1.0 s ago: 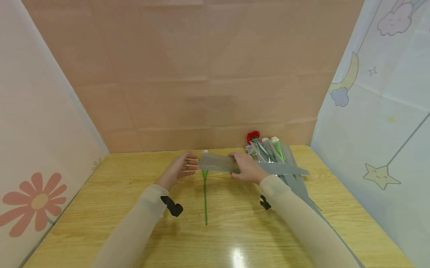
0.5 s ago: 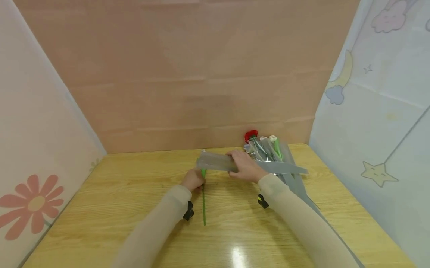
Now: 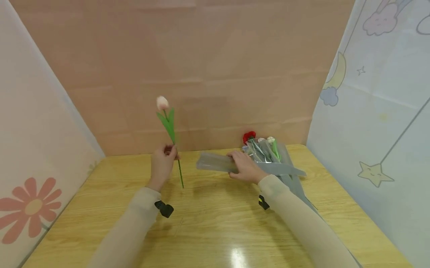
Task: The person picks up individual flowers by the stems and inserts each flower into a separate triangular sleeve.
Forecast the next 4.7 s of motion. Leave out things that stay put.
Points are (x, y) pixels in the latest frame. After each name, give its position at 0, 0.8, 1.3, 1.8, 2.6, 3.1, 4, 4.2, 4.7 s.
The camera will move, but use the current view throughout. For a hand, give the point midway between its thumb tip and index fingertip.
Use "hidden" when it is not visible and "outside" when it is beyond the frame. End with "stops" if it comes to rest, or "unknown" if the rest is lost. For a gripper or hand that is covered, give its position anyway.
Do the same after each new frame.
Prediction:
pale pink tulip with green stem: (173, 141) (178, 143) (191, 147) (194, 149) (197, 155) (200, 157) (199, 161) (200, 160) (199, 148)
translucent gray triangular sleeve: (245, 165) (247, 166) (249, 167) (248, 167) (246, 168) (246, 168) (247, 167) (247, 168) (234, 170)
left hand: (178, 148) (191, 149) (200, 152) (203, 153) (205, 160) (200, 158) (209, 164) (208, 164) (205, 153)
right hand: (231, 166) (230, 164) (229, 162) (228, 163) (224, 164) (226, 162) (228, 160) (226, 162) (217, 143)

